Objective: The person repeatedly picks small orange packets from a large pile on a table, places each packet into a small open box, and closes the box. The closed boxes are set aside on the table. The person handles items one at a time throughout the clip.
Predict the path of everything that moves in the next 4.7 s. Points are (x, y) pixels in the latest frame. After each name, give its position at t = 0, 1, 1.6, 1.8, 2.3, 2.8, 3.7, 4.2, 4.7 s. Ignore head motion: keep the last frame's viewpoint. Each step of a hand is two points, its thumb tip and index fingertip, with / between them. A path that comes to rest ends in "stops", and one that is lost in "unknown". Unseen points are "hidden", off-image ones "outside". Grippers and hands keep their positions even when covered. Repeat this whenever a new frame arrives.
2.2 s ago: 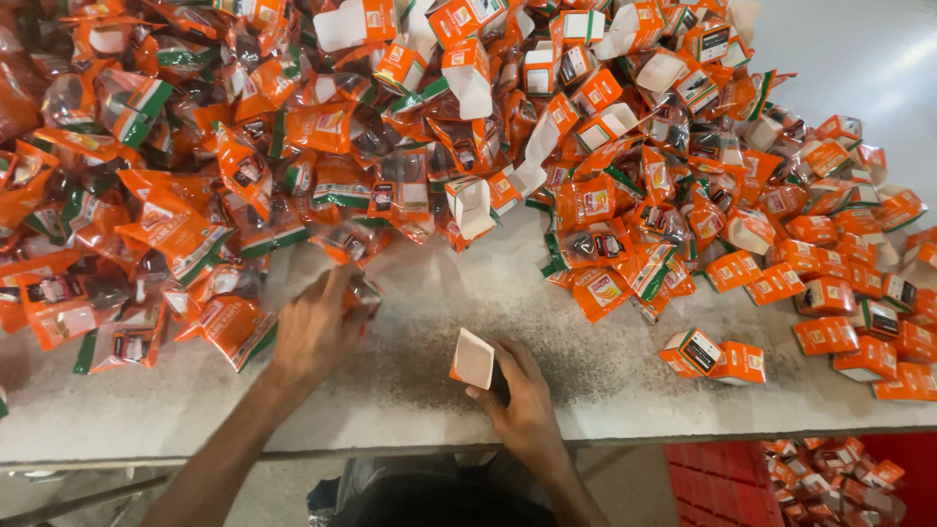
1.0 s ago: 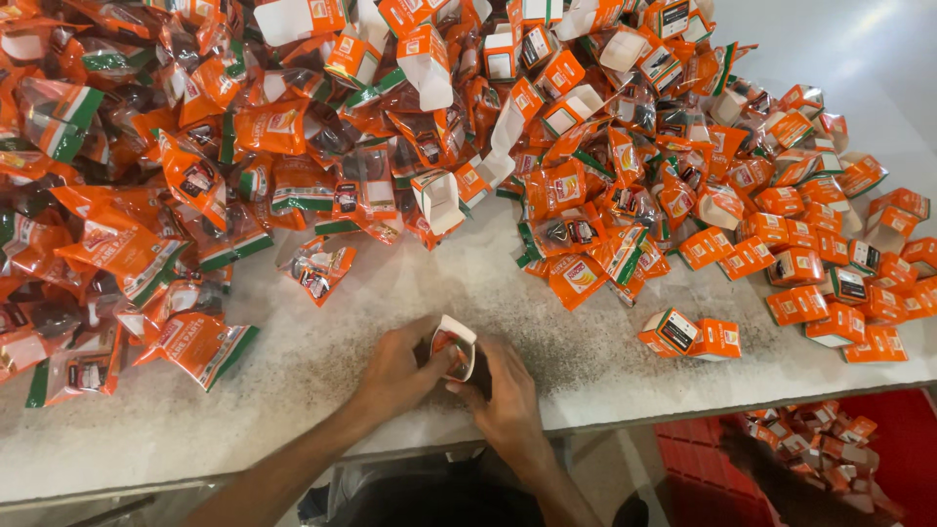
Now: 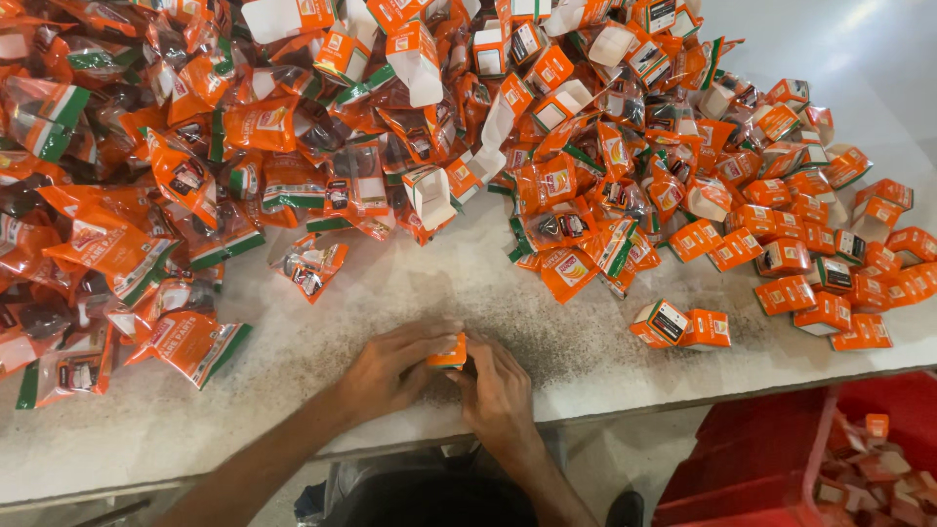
small orange carton: (448, 351) (601, 317) (643, 317) stops
small orange carton: (429, 196) (431, 195) (459, 349) (444, 350) (459, 359) (459, 355) (458, 344) (462, 343) (460, 351)
orange and green packet: (312, 265) (312, 265) (312, 265) (309, 259) (442, 383) (464, 360) (437, 352) hidden hidden
left hand: (436, 368)/(454, 339) (389, 225)/(429, 193) (398, 322)/(378, 285) (327, 266)/(302, 230) (430, 397)/(430, 392) (451, 365)/(455, 353) (458, 335)/(449, 322) (460, 341)/(459, 340) (457, 379)/(464, 348)
right hand: (456, 371)/(464, 345) (560, 338)/(617, 312) (445, 370)/(480, 318) (440, 378)/(463, 328) (455, 375)/(464, 340) (450, 388)/(468, 344) (457, 373)/(466, 335) (459, 371)/(466, 332) (465, 370)/(482, 343)

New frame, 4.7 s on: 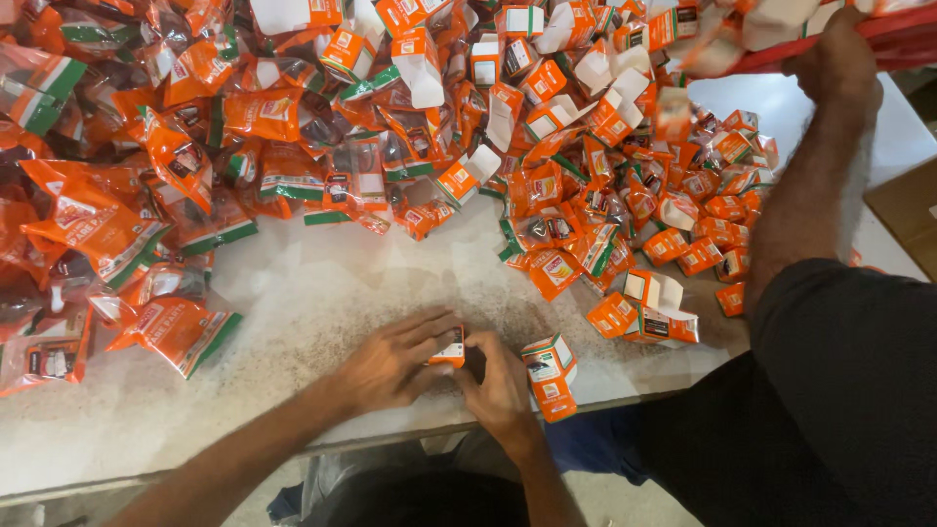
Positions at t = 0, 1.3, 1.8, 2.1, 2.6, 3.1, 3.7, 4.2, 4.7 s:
small orange carton: (448, 348) (596, 301) stops
small orange carton: (549, 378) (550, 335) (547, 333) (523, 352) (445, 167) (381, 259) (436, 302) (462, 357) (489, 371)
small orange carton: hidden hidden hidden hidden hidden hidden (304, 186) (280, 222) (292, 255)
small orange carton: hidden hidden hidden hidden hidden hidden (430, 248) (438, 289) (438, 289)
small orange carton: hidden (389, 289) (389, 289) (427, 210) hidden hidden hidden hidden hidden
small orange carton: hidden (491, 246) (491, 246) (491, 246) (431, 108) hidden hidden hidden hidden
left hand: (447, 374)/(454, 344) (709, 266)/(718, 242) (507, 365)/(523, 311) (447, 333)/(423, 249) (430, 155)/(396, 102) unknown
right hand: (452, 367)/(470, 341) (520, 347)/(530, 311) (508, 363)/(537, 305) (526, 374)/(531, 302) (414, 174)/(432, 124) (388, 280)/(394, 223) (431, 332)/(448, 280) (435, 382)/(472, 328) (465, 402)/(485, 352)

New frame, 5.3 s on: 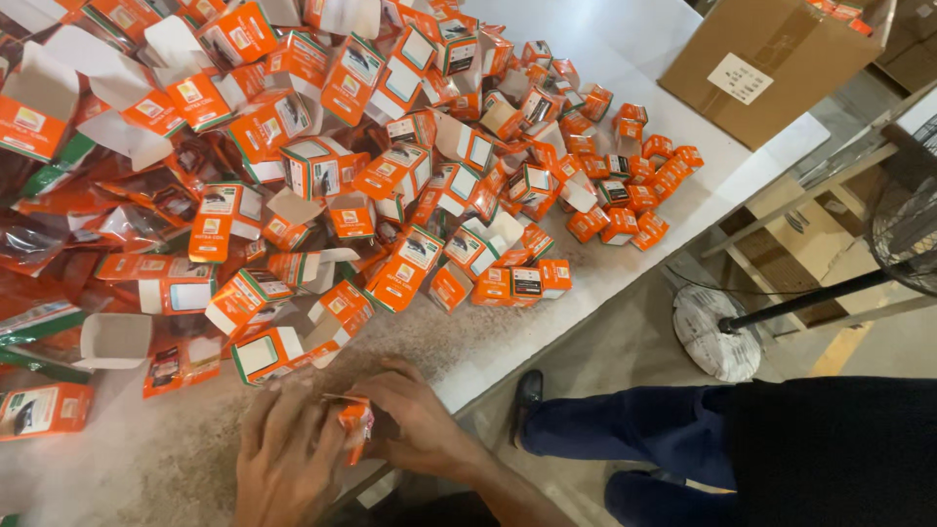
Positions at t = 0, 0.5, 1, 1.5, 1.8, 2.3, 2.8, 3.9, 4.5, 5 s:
small orange carton: (351, 420) (346, 413) (349, 412) (358, 404) (365, 404) (356, 401) (361, 405) (358, 414) (455, 306) (460, 309)
orange and green packet: (354, 430) (345, 422) (355, 420) (355, 408) (363, 411) hidden hidden hidden hidden hidden
small orange carton: (404, 268) (404, 268) (404, 268) (404, 268) (404, 268) (404, 268) (404, 268) (404, 268) (400, 300) (382, 373)
small orange carton: (268, 354) (268, 354) (268, 354) (268, 354) (261, 355) (247, 363) stops
small orange carton: (171, 285) (171, 285) (171, 285) (171, 285) (171, 285) (171, 285) (171, 285) (171, 285) (171, 285) (138, 294)
left hand: (342, 428)/(335, 407) (343, 417)/(334, 394) (351, 422)/(342, 400) (343, 423)/(333, 386) (350, 403)/(340, 388) (347, 401)/(340, 389) (343, 399)/(352, 391) (343, 459)/(352, 435) (389, 341)/(387, 279) (250, 345)/(221, 290)
right hand: (358, 457)/(352, 392) (355, 456)/(352, 393) (356, 454)/(353, 386) (356, 445)/(357, 377) (364, 442)/(355, 379) (366, 432)/(363, 394) (366, 432)/(362, 395) (368, 437)/(371, 388) (431, 335)/(419, 297) (390, 397)/(408, 348)

